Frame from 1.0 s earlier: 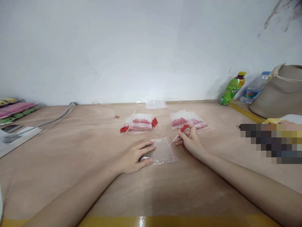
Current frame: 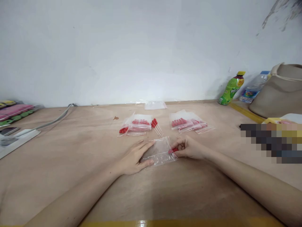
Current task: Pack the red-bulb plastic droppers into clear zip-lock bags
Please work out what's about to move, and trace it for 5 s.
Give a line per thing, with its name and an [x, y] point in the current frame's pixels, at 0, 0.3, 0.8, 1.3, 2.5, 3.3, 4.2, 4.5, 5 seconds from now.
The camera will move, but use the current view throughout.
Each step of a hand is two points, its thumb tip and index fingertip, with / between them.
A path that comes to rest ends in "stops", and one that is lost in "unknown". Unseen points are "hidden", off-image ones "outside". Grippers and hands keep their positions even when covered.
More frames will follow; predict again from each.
red-bulb dropper: [166, 153] [160, 152] [160, 151] [160, 152] [160, 155] stops
red-bulb dropper: hidden hidden hidden hidden hidden hidden [169, 115] [183, 131] [175, 140]
left hand: [153, 161]/[156, 142] [154, 159]/[157, 141] [154, 159]/[157, 143] [151, 161]/[155, 148] [150, 159]/[155, 155] [150, 159]/[154, 154] [150, 159]/[154, 154] [150, 159]/[156, 148] [150, 159]/[155, 145]
right hand: [173, 157]/[169, 153] [169, 150]/[168, 150] [173, 147]/[170, 145] [172, 147]/[176, 147] [151, 129]/[156, 121] [165, 124]/[165, 120] [170, 118]/[171, 114] [178, 132]/[187, 118] [182, 130]/[182, 130]

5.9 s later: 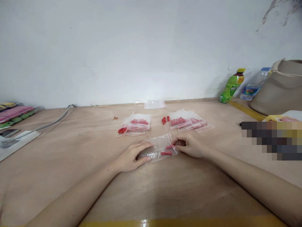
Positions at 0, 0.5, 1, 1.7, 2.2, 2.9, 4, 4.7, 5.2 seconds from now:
red-bulb dropper: hidden hidden hidden hidden hidden [185, 131] [167, 144] [158, 146] [159, 148]
right hand: [174, 147]/[172, 147] [171, 149]/[168, 147] [171, 139]/[170, 145] [173, 129]/[175, 129] [165, 123]/[166, 120] [185, 120]/[189, 118] [176, 143]/[178, 140] [173, 138]/[171, 140] [164, 119]/[167, 122]

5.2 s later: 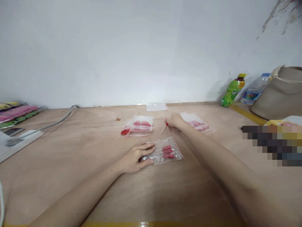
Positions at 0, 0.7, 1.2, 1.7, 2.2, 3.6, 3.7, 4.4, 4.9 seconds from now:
red-bulb dropper: [165, 128] [184, 133] [169, 142] [159, 146] [161, 148] stops
red-bulb dropper: hidden [159, 127] [159, 127] [159, 127] [159, 127] [176, 138] [176, 138] [162, 144] [159, 146]
left hand: [153, 162]/[158, 148] [152, 163]/[158, 148] [153, 162]/[156, 142] [153, 162]/[157, 142] [153, 163]/[157, 147] unknown
right hand: [165, 121]/[168, 124] [190, 123]/[192, 126] [176, 141]/[177, 141] [168, 143]/[170, 144] [164, 125]/[165, 124] [182, 132]/[184, 131] [182, 132]/[185, 131] [169, 141]/[171, 142] [169, 139]/[169, 139]

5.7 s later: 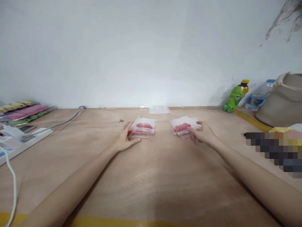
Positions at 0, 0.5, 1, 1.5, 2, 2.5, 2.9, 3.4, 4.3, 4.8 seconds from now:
stack of bagged droppers: [143, 130] [160, 128] [169, 128] stops
zip-lock bag of droppers: [132, 130] [135, 130] [138, 130] [141, 130] [143, 131] [143, 132] stops
left hand: [139, 138]/[134, 121] [155, 135]/[157, 123] [158, 131]/[160, 124] [144, 140]/[142, 127] [136, 128]/[134, 124] [139, 133]/[136, 126] [138, 133]/[138, 128] [138, 132]/[138, 126] [142, 141]/[147, 134] [141, 142]/[146, 135]
right hand: [188, 128]/[194, 123] [181, 136]/[180, 128] [183, 135]/[184, 126] [155, 140]/[153, 132] [153, 138]/[150, 135] [150, 137]/[146, 136] [145, 135]/[146, 136] [153, 136]/[151, 135] [150, 142]/[149, 142] [151, 143]/[149, 141]

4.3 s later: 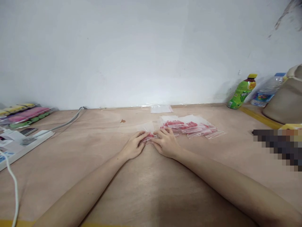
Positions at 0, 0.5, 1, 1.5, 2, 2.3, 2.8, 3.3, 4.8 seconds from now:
zip-lock bag of droppers: [148, 133] [146, 133] [145, 133] [146, 142] [148, 143] [148, 143] [148, 143] [149, 139] [147, 130]
left hand: [144, 141]/[150, 133] [143, 142]/[149, 135] [145, 141]/[148, 134] [142, 142]/[146, 135] [145, 145]/[147, 134] [144, 144]/[146, 133] [143, 142]/[147, 132] [147, 149]/[151, 138] [147, 138]/[149, 137]
right hand: [153, 142]/[151, 142] [154, 143]/[152, 141] [150, 137]/[150, 137] [162, 143]/[160, 141] [160, 142]/[158, 141] [159, 140]/[153, 142] [158, 141]/[159, 143] [158, 148]/[154, 146] [156, 135]/[158, 139]

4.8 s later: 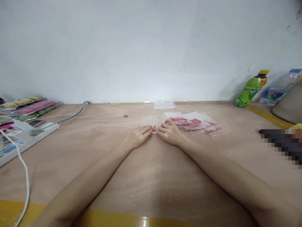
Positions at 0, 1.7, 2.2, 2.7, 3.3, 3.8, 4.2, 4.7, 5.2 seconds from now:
zip-lock bag of droppers: [150, 126] [130, 126] [122, 128] stops
zip-lock bag of droppers: hidden [172, 119] [154, 124] [152, 127] [152, 126] [152, 126] [150, 126] [152, 127] [133, 117]
left hand: [149, 133]/[152, 133] [138, 136]/[138, 128] [146, 133]/[148, 125] [148, 133]/[149, 134] [154, 133]/[155, 133] [153, 132]/[152, 134] [142, 133]/[140, 136] [149, 135]/[150, 128] [129, 124]/[130, 124]
right hand: [158, 131]/[160, 135] [178, 121]/[173, 120] [153, 131]/[148, 128] [161, 130]/[162, 133] [160, 131]/[161, 134] [160, 131]/[160, 134] [161, 130]/[161, 134] [164, 133]/[164, 124] [175, 126]/[171, 127]

